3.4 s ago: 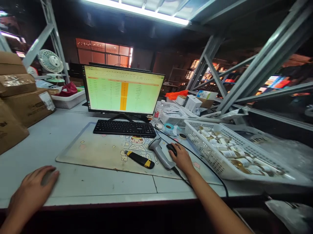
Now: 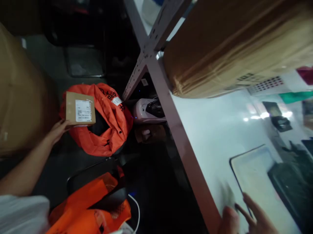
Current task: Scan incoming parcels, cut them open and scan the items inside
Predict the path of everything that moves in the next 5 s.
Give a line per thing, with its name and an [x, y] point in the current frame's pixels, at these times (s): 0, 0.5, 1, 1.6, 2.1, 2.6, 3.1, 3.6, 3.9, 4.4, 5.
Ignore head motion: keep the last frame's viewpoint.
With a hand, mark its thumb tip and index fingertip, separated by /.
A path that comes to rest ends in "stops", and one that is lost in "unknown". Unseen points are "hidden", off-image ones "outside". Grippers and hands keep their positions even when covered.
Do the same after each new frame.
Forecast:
small taped cardboard parcel: [80, 109] outside outside outside outside outside outside outside outside outside outside
left hand: [75, 118]/[74, 119] outside outside outside unknown

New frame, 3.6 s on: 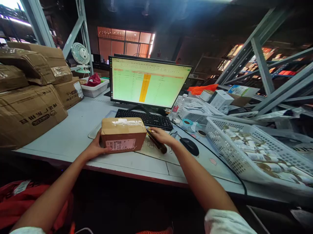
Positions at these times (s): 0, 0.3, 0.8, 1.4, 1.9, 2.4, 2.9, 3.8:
small taped cardboard parcel: [123, 135] [123, 137] [122, 139] [103, 126] [110, 135] [95, 127] [105, 141] [111, 139]
black and yellow utility knife: [157, 141] [159, 137] [168, 152] [175, 155] [139, 142] [140, 160] [123, 136] [154, 147]
left hand: [112, 148]/[105, 128] [110, 151]/[107, 132] [111, 152]/[107, 136] [95, 141]/[83, 119] [102, 149]/[106, 124] [97, 143]/[87, 117] [98, 158]/[88, 125] [110, 140]/[106, 133]
right hand: [152, 134]/[147, 133] [146, 124]/[149, 129] [150, 137]/[153, 143] [160, 139]/[158, 141] [129, 135]/[126, 121] [136, 155]/[130, 145] [125, 136]/[110, 125] [138, 130]/[135, 125]

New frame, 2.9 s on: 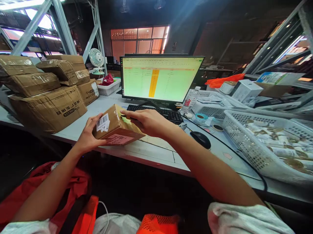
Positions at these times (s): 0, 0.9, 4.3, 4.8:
black and yellow utility knife: [128, 118] [163, 137] stops
left hand: [111, 139]/[103, 113] [121, 127]/[117, 122] unknown
right hand: [131, 121]/[120, 112] [145, 120]/[143, 116] unknown

